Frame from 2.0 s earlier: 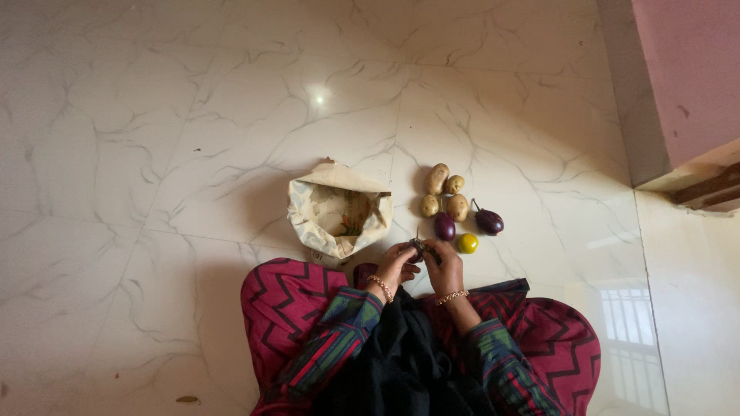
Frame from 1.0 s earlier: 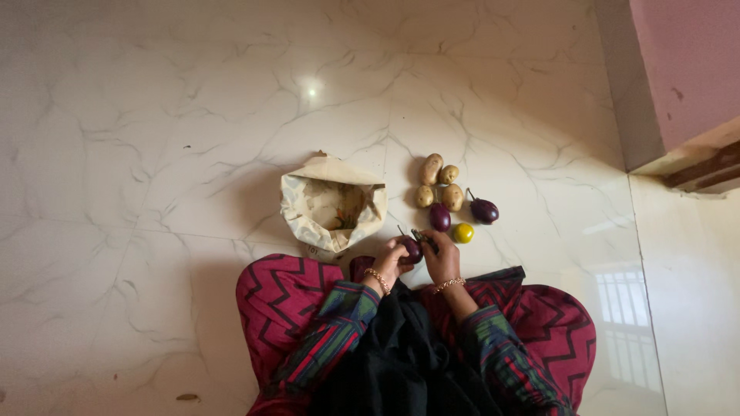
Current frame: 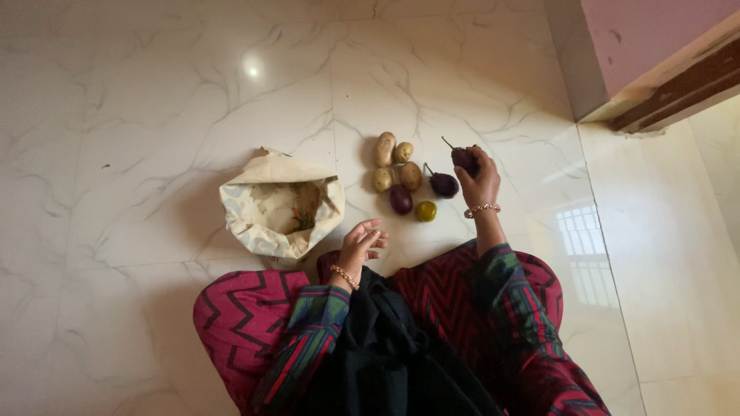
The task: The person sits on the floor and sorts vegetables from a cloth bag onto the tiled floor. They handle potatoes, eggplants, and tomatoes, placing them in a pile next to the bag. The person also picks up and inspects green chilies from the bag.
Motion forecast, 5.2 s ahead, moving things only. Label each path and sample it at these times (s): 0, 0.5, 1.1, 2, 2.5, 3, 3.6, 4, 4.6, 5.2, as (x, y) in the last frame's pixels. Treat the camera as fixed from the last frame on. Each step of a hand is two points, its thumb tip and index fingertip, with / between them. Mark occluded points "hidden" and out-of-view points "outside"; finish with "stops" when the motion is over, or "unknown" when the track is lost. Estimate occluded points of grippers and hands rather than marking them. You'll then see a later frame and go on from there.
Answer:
small purple eggplant: (464, 159) (447, 167) (442, 175) stops
green tomato: hidden hidden hidden (288, 202) (376, 249) (382, 244) (380, 242) (369, 231) (388, 243) (384, 244)
small dark wiping cloth: hidden hidden (461, 190) (407, 230) (394, 235) (392, 233) (386, 231) (375, 235) (389, 229) (389, 231)
left hand: (377, 233)/(379, 224) (383, 236)/(386, 228) (294, 210)/(287, 207) (291, 204)/(286, 191) (368, 247)/(374, 239) (372, 240)/(378, 235) (378, 239)/(376, 231) (369, 241)/(363, 224) (386, 250)/(379, 236) (386, 253)/(383, 233)
right hand: (456, 170)/(469, 150) (464, 168)/(456, 155) (463, 191)/(460, 174) (406, 234)/(401, 221) (396, 240)/(397, 231) (395, 237)/(394, 227) (394, 239)/(387, 224) (389, 246)/(375, 233) (398, 228)/(392, 226) (396, 230)/(394, 226)

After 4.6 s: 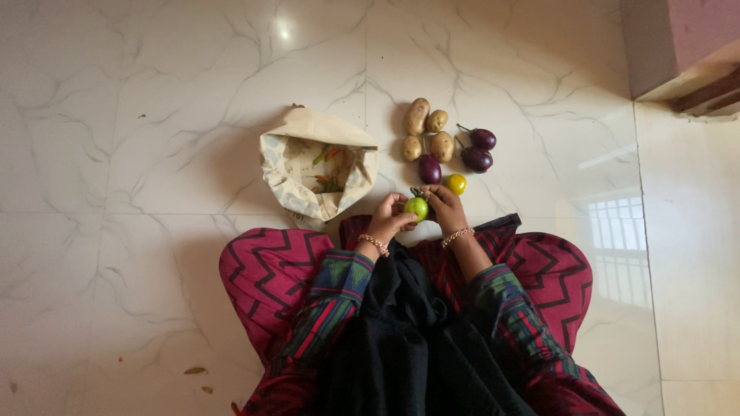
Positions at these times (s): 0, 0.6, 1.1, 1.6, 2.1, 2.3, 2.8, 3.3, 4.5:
green tomato: (416, 208) (412, 208) (400, 206) (399, 202) (397, 199) (411, 208) (406, 207) stops
small dark wiping cloth: (419, 193) (419, 194) (411, 207) (409, 204) (409, 204) (411, 195) (414, 196) (418, 193) (412, 201)
right hand: (428, 193)/(422, 190) (427, 194)/(425, 190) (413, 206)/(412, 195) (412, 207)/(410, 195) (413, 210)/(408, 198) (422, 198)/(417, 189) (421, 202)/(416, 192) (422, 198)/(419, 190) (420, 203)/(415, 195)

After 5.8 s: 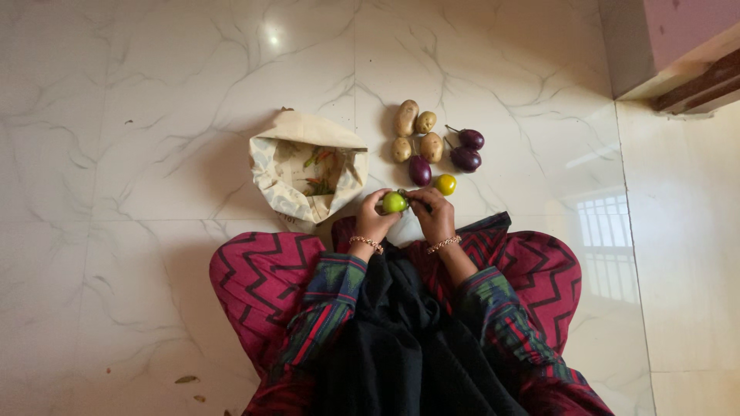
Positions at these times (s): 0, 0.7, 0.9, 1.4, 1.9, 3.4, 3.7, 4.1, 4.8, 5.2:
green tomato: (393, 202) (397, 205) (393, 203) (446, 192) (469, 188) (472, 182) stops
round brown potato: hidden hidden hidden hidden (353, 180) (392, 204) (395, 206) (394, 206) (388, 200) (389, 200)
small dark wiping cloth: (407, 196) (408, 197) (410, 207) (458, 196) hidden (403, 212) (411, 195) (409, 196) (395, 211) (406, 200)
left hand: (401, 211)/(391, 191) (403, 216)/(395, 193) (402, 208)/(392, 194) (363, 176)/(361, 165) (351, 191)/(353, 167) (383, 203)/(397, 195) (385, 204)/(397, 195) (384, 203)/(395, 196) (381, 200)/(388, 188) (383, 203)/(389, 190)
right hand: (413, 202)/(409, 192) (414, 204)/(411, 193) (410, 217)/(401, 188) (439, 204)/(454, 181) (473, 195)/(478, 176) (403, 217)/(398, 204) (412, 201)/(410, 190) (410, 197)/(411, 187) (400, 216)/(396, 205) (405, 205)/(407, 194)

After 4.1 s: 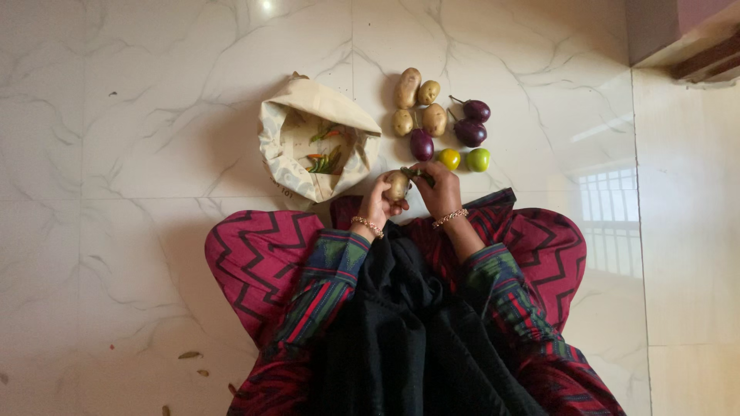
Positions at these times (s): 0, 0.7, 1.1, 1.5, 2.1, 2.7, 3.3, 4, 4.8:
small dark wiping cloth: (413, 174) (397, 191) (409, 179) (417, 171) (411, 178) (418, 175) (409, 178) stops
left hand: (386, 182)/(397, 174) (383, 179)/(389, 166) (384, 182)/(390, 168) (397, 188)/(397, 172) (393, 182)/(391, 168) (395, 184)/(395, 172) (399, 183)/(398, 169) (379, 169)/(397, 174) (377, 169)/(397, 170)
right hand: (414, 176)/(415, 166) (403, 196)/(399, 184) (408, 185)/(410, 173) (416, 175)/(418, 164) (412, 183)/(411, 172) (416, 180)/(416, 168) (410, 185)/(410, 173) stops

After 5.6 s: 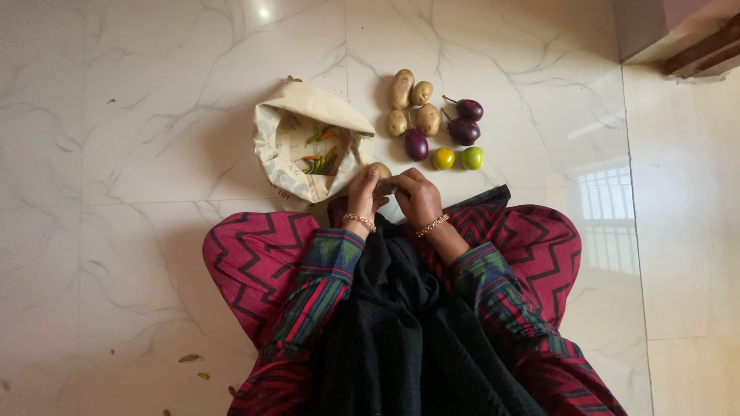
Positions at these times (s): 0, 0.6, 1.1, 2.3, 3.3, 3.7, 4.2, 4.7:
round brown potato: (378, 177) (385, 176) (387, 175) (392, 166) (412, 101) (415, 106) stops
small dark wiping cloth: (386, 187) (397, 181) (397, 182) (403, 191) (388, 206) stops
left hand: (374, 170)/(380, 169) (381, 178)/(379, 163) (380, 177)/(383, 164) (402, 175)/(386, 150) (418, 107)/(411, 82) (469, 189)/(479, 183) (499, 385)/(529, 368) (483, 308)/(501, 262)
right hand: (398, 192)/(389, 180) (404, 185)/(399, 173) (407, 187)/(399, 174) (400, 199)/(400, 192) (390, 209)/(393, 206) (403, 210)/(398, 204) stops

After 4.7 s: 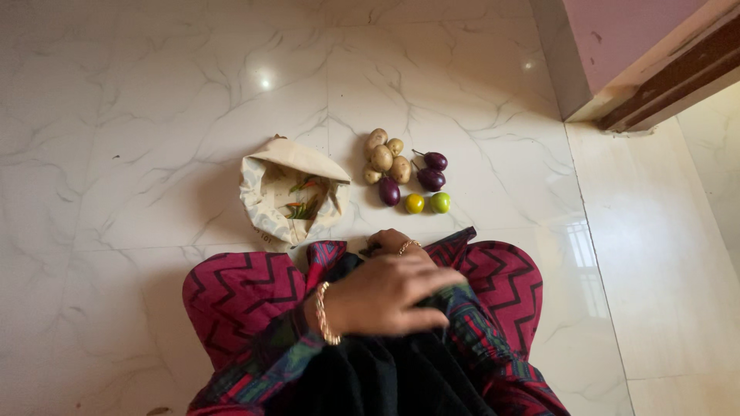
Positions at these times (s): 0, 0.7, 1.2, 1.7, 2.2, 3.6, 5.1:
left hand: (432, 323)/(448, 281) (342, 294)/(322, 284) outside/(402, 375) (408, 373)/(426, 359) (314, 182)/(313, 178) (286, 203)/(332, 163) (297, 172)/(293, 174)

